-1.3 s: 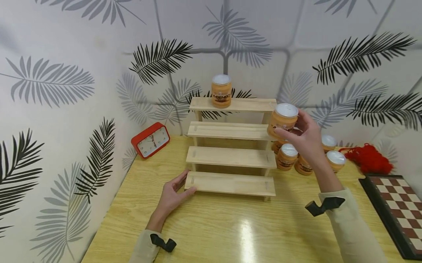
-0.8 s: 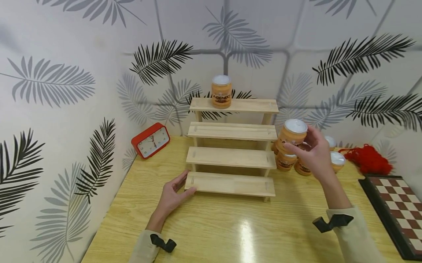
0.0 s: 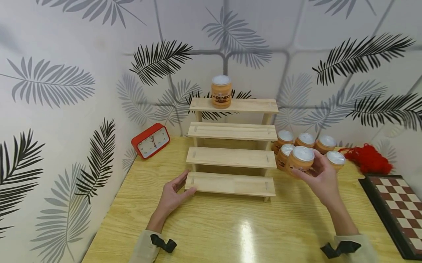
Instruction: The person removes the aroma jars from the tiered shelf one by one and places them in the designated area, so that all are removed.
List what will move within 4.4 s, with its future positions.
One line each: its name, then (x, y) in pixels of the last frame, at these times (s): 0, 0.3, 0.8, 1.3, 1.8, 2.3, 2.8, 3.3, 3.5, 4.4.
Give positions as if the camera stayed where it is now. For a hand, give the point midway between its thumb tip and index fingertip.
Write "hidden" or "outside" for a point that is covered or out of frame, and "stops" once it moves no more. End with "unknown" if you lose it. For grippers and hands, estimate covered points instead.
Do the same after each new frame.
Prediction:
orange aroma jar with white lid: (299, 161) (296, 170) (291, 179) (293, 179) (293, 179) (293, 179) (289, 180) stops
right hand: (293, 158) (291, 166) (287, 173) (286, 175) (286, 174) (286, 174) (295, 166) (295, 150) (283, 136) (241, 98)

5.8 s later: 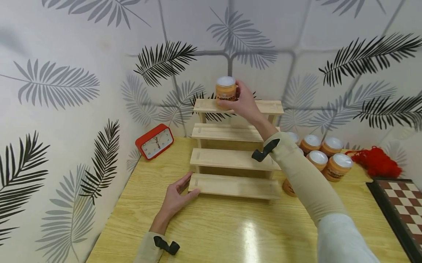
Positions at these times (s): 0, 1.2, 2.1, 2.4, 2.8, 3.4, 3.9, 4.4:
orange aroma jar with white lid: (226, 93) (241, 90) (268, 102) (276, 108) (286, 116) (305, 138) (324, 161) (336, 175)
right hand: (224, 95) (236, 93) (260, 105) (267, 109) (278, 116) (296, 138) (313, 157) (324, 169)

